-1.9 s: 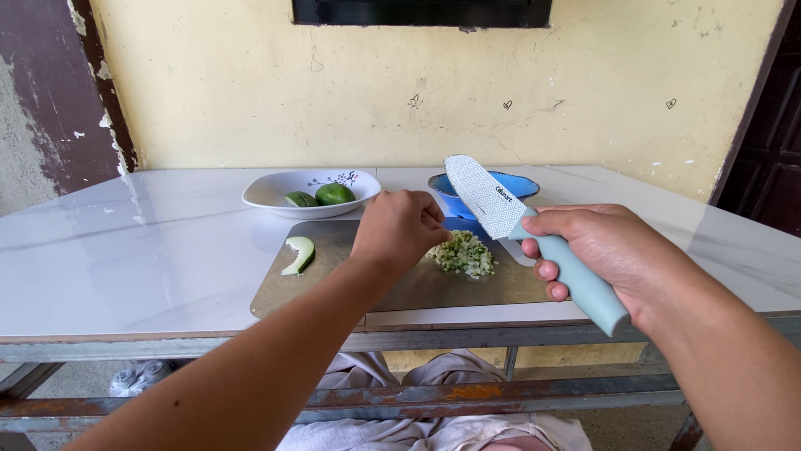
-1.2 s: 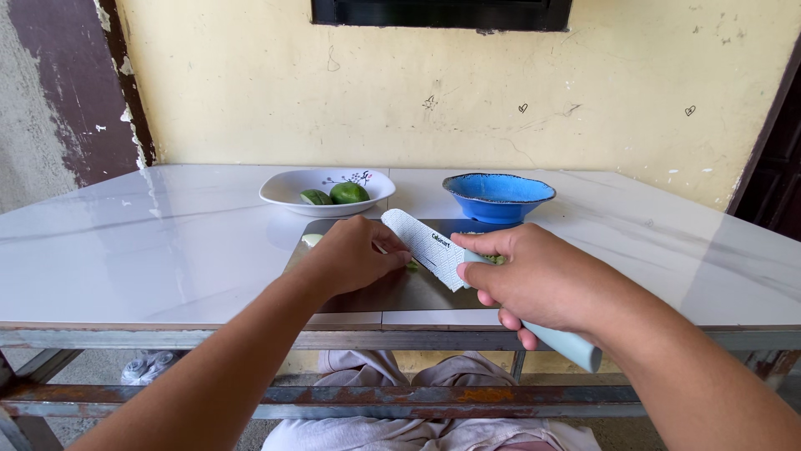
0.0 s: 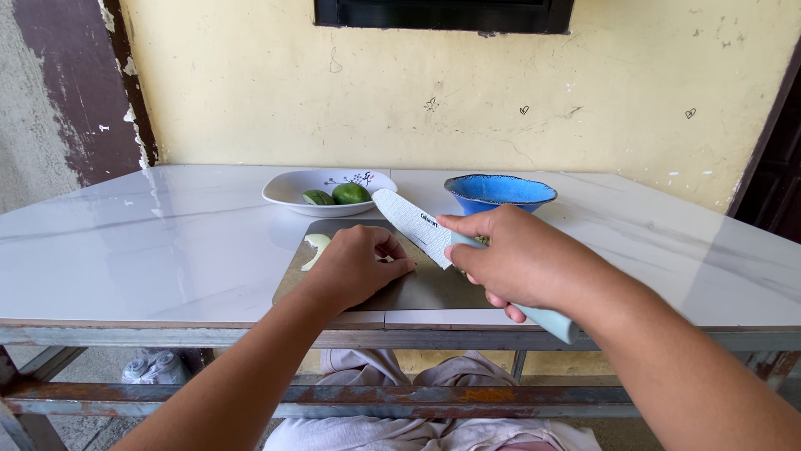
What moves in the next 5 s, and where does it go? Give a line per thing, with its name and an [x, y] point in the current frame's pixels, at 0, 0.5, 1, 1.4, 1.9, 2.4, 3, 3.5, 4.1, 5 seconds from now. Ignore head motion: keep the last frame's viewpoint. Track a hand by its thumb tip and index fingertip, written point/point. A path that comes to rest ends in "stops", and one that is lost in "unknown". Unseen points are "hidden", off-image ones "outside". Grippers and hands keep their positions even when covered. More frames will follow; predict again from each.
light blue kitchen knife: [461, 249] [452, 251] [460, 266] [498, 280] [498, 279] [494, 269] [486, 273] [482, 273] [475, 273] [485, 270]
left hand: [411, 269]/[397, 266] [354, 260]/[366, 246] [389, 208]/[393, 213] [414, 247]/[409, 249] [404, 242]/[399, 245] [427, 254]/[420, 255] [426, 261]/[419, 255] [431, 261]/[418, 258] [422, 259]/[417, 253] [425, 261]/[415, 259]
right hand: [445, 256]/[436, 222] [454, 280]/[449, 247] [478, 306]/[463, 269] [491, 291]/[488, 262] [487, 287]/[513, 311] [476, 276]/[486, 280] [477, 284]/[463, 239] [475, 285]/[456, 237] [468, 281]/[452, 235] [478, 280]/[459, 234]

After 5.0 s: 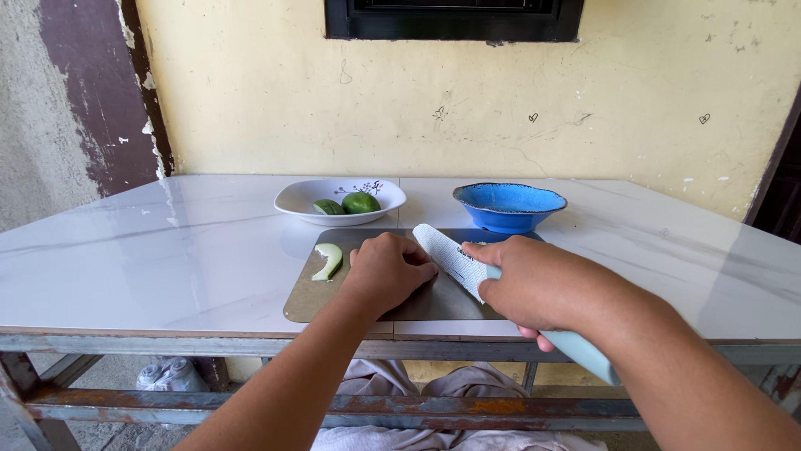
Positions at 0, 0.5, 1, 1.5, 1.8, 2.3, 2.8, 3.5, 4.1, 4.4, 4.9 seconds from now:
light blue kitchen knife: [493, 282] [479, 282] [494, 289] [496, 289] [489, 293] [493, 287] [478, 286] [479, 289] stops
right hand: [486, 292]/[467, 246] [475, 291]/[457, 247] [490, 302]/[468, 254] [497, 301]/[472, 254] [490, 306]/[464, 256] [488, 299]/[467, 250] [475, 297]/[456, 247] stops

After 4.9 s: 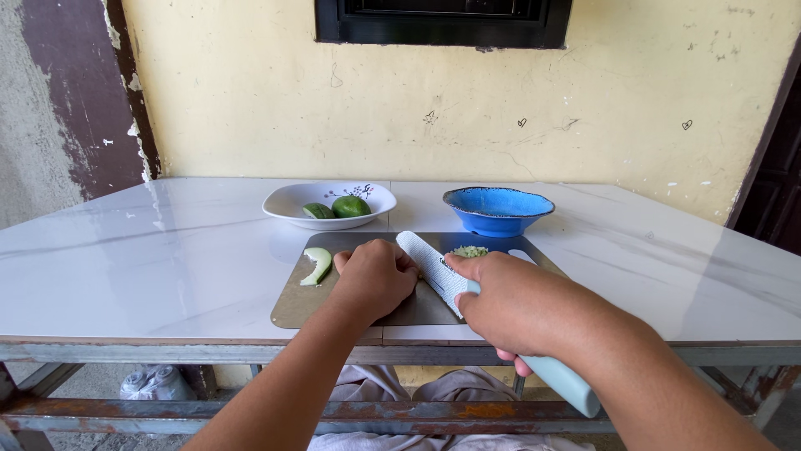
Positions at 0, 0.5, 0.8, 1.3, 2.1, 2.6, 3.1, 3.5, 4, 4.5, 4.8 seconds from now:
light blue kitchen knife: [473, 296] [483, 289] [467, 304] [499, 292] [495, 295] [493, 295] [476, 298] [478, 292] [481, 288] [472, 291] [475, 299]
left hand: [411, 274]/[407, 276] [389, 259]/[400, 252] [368, 273]/[365, 268] [402, 266]/[413, 260] [419, 253]/[407, 266] [421, 279]/[415, 275] [424, 278]/[416, 273] [422, 276]/[415, 274] stops
right hand: [462, 304]/[449, 260] [469, 299]/[457, 256] [454, 312]/[442, 263] [483, 300]/[477, 256] [484, 303]/[474, 254] [483, 302]/[472, 257] [470, 305]/[453, 259] [472, 300]/[454, 256] [473, 295]/[451, 256] [466, 299]/[443, 254] [466, 306]/[448, 263]

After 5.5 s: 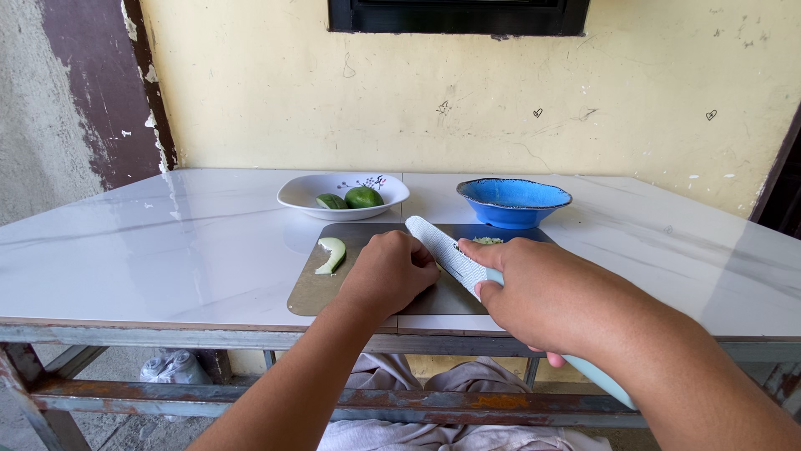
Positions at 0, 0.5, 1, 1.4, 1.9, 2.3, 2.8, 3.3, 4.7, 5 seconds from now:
light blue kitchen knife: [493, 283] [492, 283] [478, 285] [493, 287] [479, 282] [493, 284] [492, 281] [490, 295] [550, 283] [543, 272]
left hand: [432, 270]/[423, 268] [432, 272]/[425, 269] [430, 275]/[425, 269] [433, 273]/[424, 270] [431, 272]/[424, 271] [430, 273]/[424, 270] [428, 271]/[414, 276] [388, 255]/[397, 237] [485, 218]/[475, 220] [481, 248]/[478, 239]
right hand: [485, 291]/[465, 245] [481, 292]/[460, 247] [463, 292]/[452, 246] [480, 296]/[466, 247] [458, 289]/[451, 242] [481, 292]/[467, 248] [477, 290]/[465, 246] [477, 305]/[463, 258] [558, 330]/[528, 290] [571, 321]/[529, 280]

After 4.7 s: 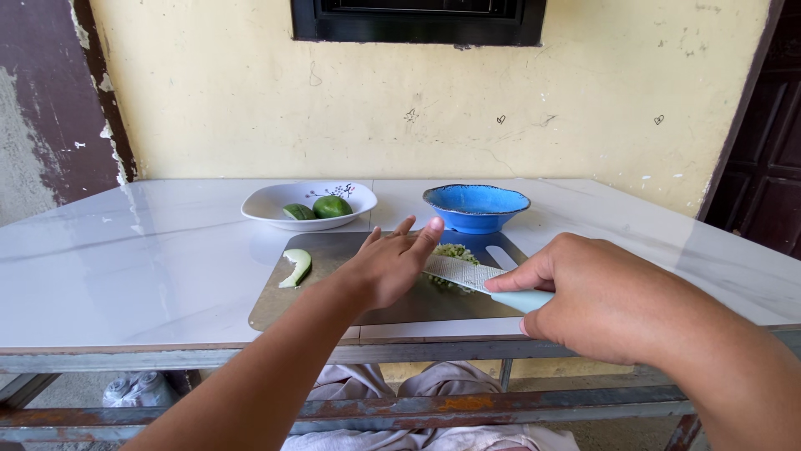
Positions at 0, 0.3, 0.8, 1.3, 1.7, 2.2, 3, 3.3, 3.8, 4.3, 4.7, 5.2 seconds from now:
light blue kitchen knife: [503, 288] [497, 277] [574, 279] [540, 268] [529, 270] [500, 268] [431, 272] [440, 271] [450, 269] [438, 274] stops
curved pale green vegetable slice: [300, 266] [300, 266] [300, 266] [300, 266] [300, 266] [333, 271] [385, 279] [389, 280] [405, 280] hidden hidden hidden
left hand: [444, 227]/[439, 227] [445, 254]/[444, 244] [428, 242]/[425, 226] [430, 244]/[429, 225] [413, 236]/[422, 212] [380, 238]/[367, 207] [372, 263]/[371, 264] [381, 274]/[375, 269] [390, 263]/[382, 256] [385, 261]/[373, 245] stops
right hand: [510, 333]/[484, 296] [522, 324]/[485, 286] [589, 316]/[575, 274] [548, 287]/[533, 278] [534, 285]/[522, 277] [498, 280]/[490, 271] [419, 266]/[425, 290] [428, 273]/[431, 265] [439, 271]/[438, 268] [424, 274]/[421, 243] [433, 283]/[415, 239] [432, 289]/[415, 242]

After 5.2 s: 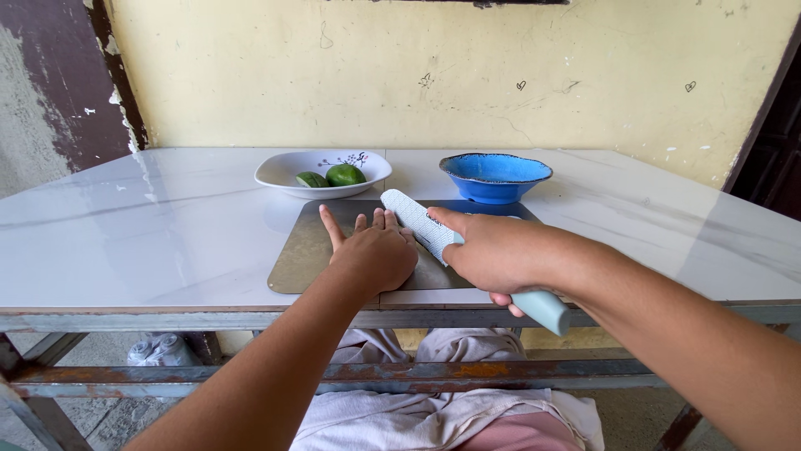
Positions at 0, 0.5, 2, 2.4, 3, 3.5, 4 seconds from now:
light blue kitchen knife: [457, 248] [445, 243] [440, 245] [435, 248] [445, 250] [449, 243] [445, 243]
left hand: [399, 232]/[385, 214] [399, 234]/[390, 220] [391, 227]/[381, 242] [391, 227]/[383, 242] [388, 238]/[378, 232] [389, 237]/[381, 244] [392, 235]/[386, 242]
right hand: [450, 256]/[432, 209] [436, 249]/[418, 205] [443, 256]/[410, 206] [438, 257]/[411, 203] [444, 260]/[421, 212] [443, 251]/[417, 208] [448, 254]/[419, 202]

